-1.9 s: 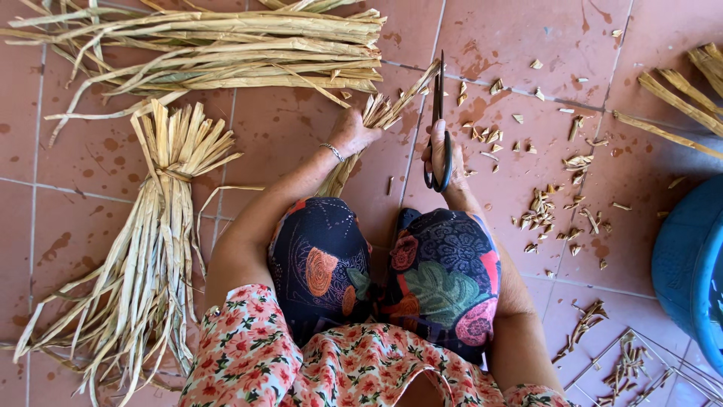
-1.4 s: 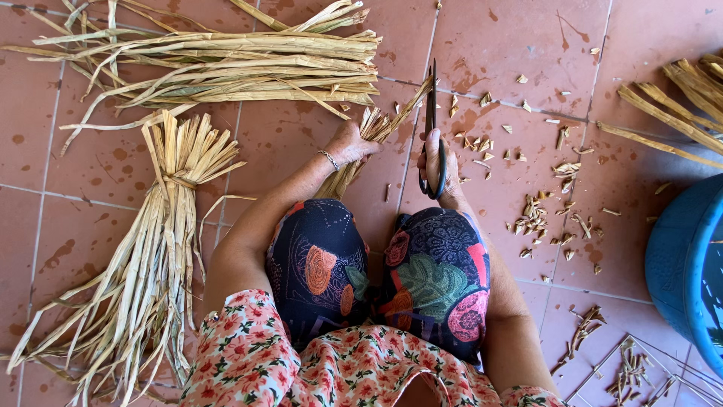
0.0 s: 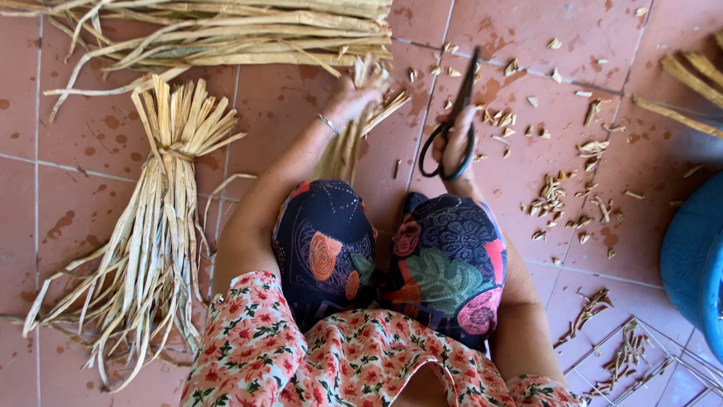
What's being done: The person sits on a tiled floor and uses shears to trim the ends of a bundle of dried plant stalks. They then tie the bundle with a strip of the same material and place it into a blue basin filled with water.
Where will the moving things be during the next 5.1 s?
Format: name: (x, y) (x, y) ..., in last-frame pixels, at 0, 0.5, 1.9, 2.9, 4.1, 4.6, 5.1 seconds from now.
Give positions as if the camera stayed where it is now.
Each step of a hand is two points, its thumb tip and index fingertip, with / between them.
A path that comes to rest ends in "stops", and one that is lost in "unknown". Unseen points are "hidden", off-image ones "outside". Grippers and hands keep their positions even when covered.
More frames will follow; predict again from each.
black metal shears: (456, 119) (452, 129) (411, 129) (431, 125) (509, 85) (481, 135) (476, 128)
small handful of dried stalks: (354, 119) (354, 136) (362, 116) (364, 108) (359, 27) hidden hidden
left hand: (381, 92)/(376, 92) (367, 119)/(363, 116) (385, 97)/(384, 94) (391, 99)/(385, 93) outside unknown
right hand: (473, 109)/(439, 123) (468, 120)/(438, 135) (412, 127)/(407, 138) (434, 127)/(420, 125) (484, 76)/(494, 76) (477, 169)/(485, 166) (433, 134)/(437, 124)

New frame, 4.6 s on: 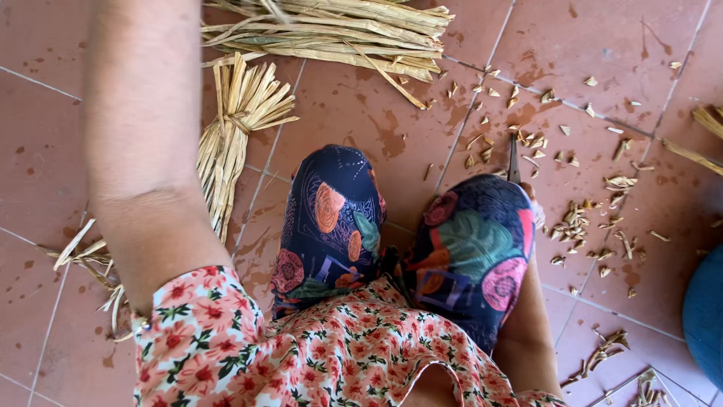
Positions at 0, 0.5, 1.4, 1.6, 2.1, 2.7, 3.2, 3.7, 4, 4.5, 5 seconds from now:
black metal shears: (514, 170) (512, 154) (514, 177) stops
large bundle of dried stalks: (305, 32) (305, 32) (331, 12) (329, 22) (324, 35) (325, 39) outside (536, 93) (517, 130) (437, 69) (349, 40)
single dried tying strip: (382, 72) (382, 72) (382, 72) (359, 84) (395, 49) (449, 94) (538, 133) (537, 125) (511, 129) (515, 124) (551, 117)
right hand: (504, 206)/(512, 204) (467, 162)/(472, 154) (415, 142)/(416, 133) (413, 159)/(410, 152) (479, 161)/(469, 140) (575, 111)/(549, 111) (576, 69)/(579, 42) outside outside outside outside

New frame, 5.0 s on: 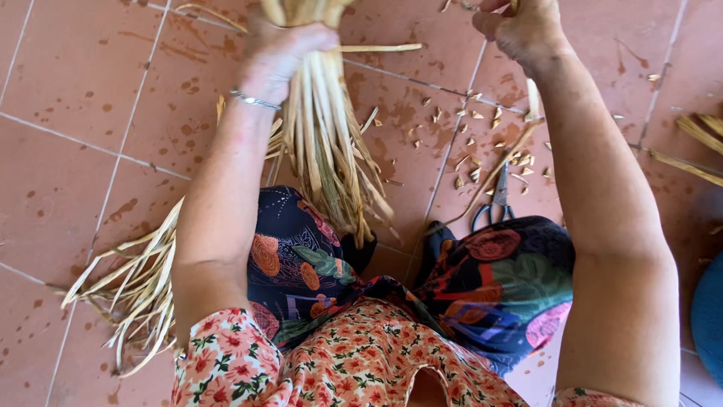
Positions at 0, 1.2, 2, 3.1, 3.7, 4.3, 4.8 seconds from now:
large bundle of dried stalks: (316, 85) (300, 83) (379, 66) (401, 85) (388, 81) (380, 112) (395, 135)
single dried tying strip: (522, 138) (450, 70) (545, 53) (491, 58) (556, 105) (450, 147) (458, 156)
left hand: (331, 39)/(325, 21) (310, 62)/(312, 40) (403, 40)/(409, 2) (430, 60)/(434, 34) (423, 79)/(422, 32) (435, 130)/(440, 121) (405, 159)/(472, 123)
right hand: (482, 21)/(487, 17) outside outside (457, 34)/(457, 28) (473, 68)/(473, 82) (450, 118)/(484, 117) (503, 126)/(508, 117)

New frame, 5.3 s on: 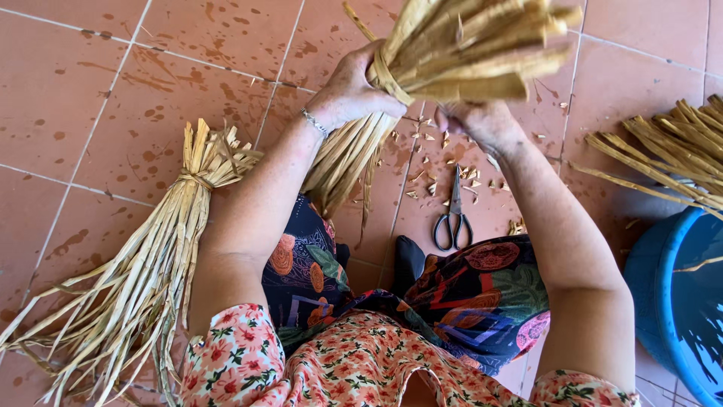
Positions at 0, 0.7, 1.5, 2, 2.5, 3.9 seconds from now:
large bundle of dried stalks: (373, 113) (366, 98) (383, 98) (381, 103) (371, 100) (369, 104)
single dried tying strip: (387, 79) (389, 60) (391, 29) (389, 32) (376, 29) (373, 31)
left hand: (398, 111)/(404, 60) (399, 79)/(389, 37) (403, 56)/(376, 4) (401, 58)/(364, 13) (385, 46)/(348, 3) (385, 46)/(350, 7)
right hand: (436, 95)/(429, 95) (415, 90)/(418, 73) (422, 38)/(425, 10) (417, 38)/(417, 33) (394, 59)/(396, 41) (401, 43)/(404, 48)

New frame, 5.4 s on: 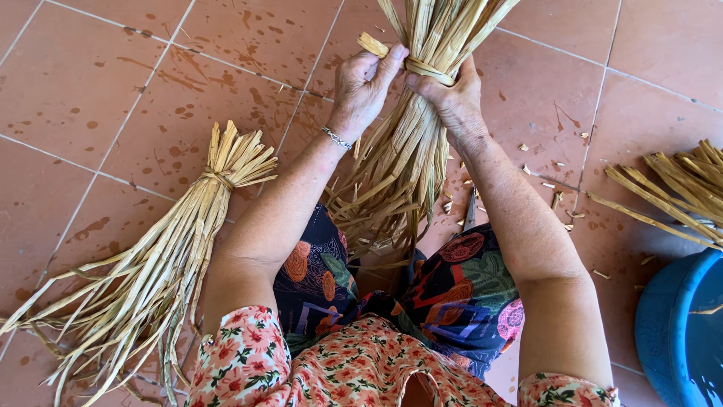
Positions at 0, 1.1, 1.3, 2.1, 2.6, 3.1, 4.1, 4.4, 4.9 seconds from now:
large bundle of dried stalks: (412, 124) (432, 119) (446, 114) (398, 113) (388, 147) (397, 109) (396, 118) (390, 113) (402, 118)
single dried tying strip: (416, 66) (428, 62) (442, 63) (382, 50) (381, 62) (423, 42) (410, 53) (397, 47) (416, 47)
left hand: (399, 51)/(404, 53) (386, 52)/(403, 58) (392, 62)/(405, 71) (424, 96)/(393, 35) (409, 94)/(402, 49) (409, 76)/(393, 25) (413, 73)/(381, 18) (375, 38)/(390, 26) (396, 45)/(348, 6)
right hand: (413, 80)/(439, 45) (429, 63)/(464, 37) (447, 59)/(474, 40) (442, 58)/(443, 26) (366, 113)/(380, 54) (468, 35)/(463, 29) (441, 46)/(436, 46) (438, 37)/(452, 18) (415, 56)/(408, 43)

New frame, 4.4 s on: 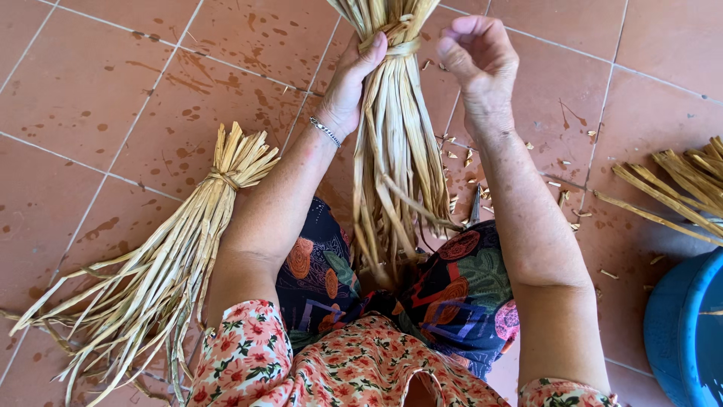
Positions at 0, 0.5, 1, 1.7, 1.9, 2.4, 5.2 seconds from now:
large bundle of dried stalks: (393, 113) (406, 118) (405, 127) (398, 133) (398, 138) (396, 137) hidden
single dried tying strip: (400, 47) (419, 46) (420, 52) (406, 61) (404, 67) (402, 65) hidden
left hand: (377, 39)/(394, 26) (399, 45)/(351, 7) (399, 58)/(407, 46) (392, 66)/(391, 46) (390, 62)/(390, 55) (387, 56)/(382, 58) unknown
right hand: (441, 37)/(456, 17) (418, 56)/(411, 42) (404, 68)/(410, 53) (383, 101)/(411, 54) (383, 106)/(414, 61) (380, 100)/(403, 52) (472, 108)/(485, 84)

